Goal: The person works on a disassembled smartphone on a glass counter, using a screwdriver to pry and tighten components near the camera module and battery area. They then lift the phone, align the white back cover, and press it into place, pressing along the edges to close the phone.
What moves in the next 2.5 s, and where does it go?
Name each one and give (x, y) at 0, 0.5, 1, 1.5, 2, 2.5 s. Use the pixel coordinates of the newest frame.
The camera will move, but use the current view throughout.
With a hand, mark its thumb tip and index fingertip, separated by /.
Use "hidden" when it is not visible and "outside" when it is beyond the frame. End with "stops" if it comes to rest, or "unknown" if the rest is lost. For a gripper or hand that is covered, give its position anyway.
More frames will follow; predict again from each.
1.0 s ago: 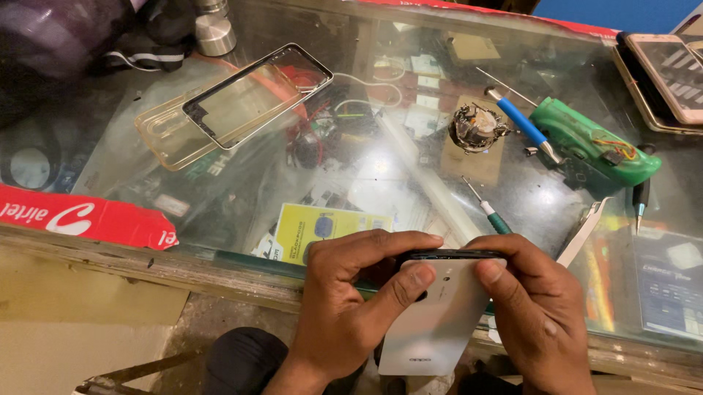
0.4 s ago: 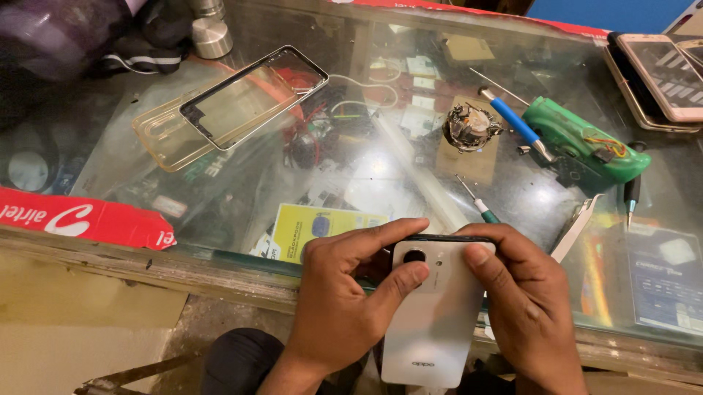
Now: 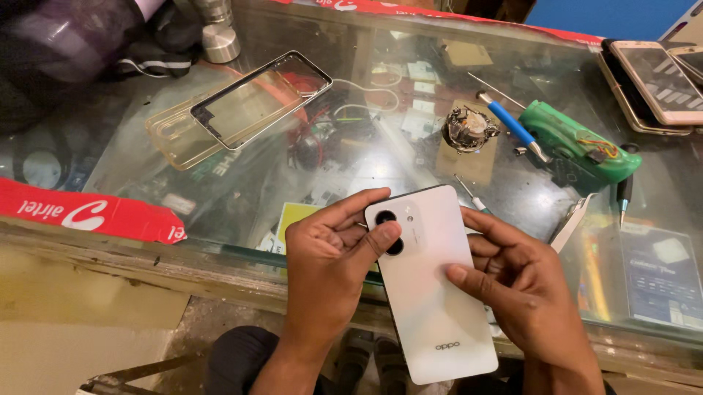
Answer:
white Oppo smartphone with back cover: (431, 283) (438, 251) (436, 245) (435, 241) (418, 237) (410, 226)
left hand: (398, 226)/(391, 190) (410, 252)/(398, 173) (411, 245)/(392, 173) (414, 277)/(404, 178) (405, 257)/(387, 180) (380, 238)/(376, 201)
right hand: (453, 271)/(447, 212) (461, 242)/(476, 185) (466, 247)/(479, 181) (468, 240)/(476, 183) (432, 312)/(430, 262) (425, 308)/(419, 263)

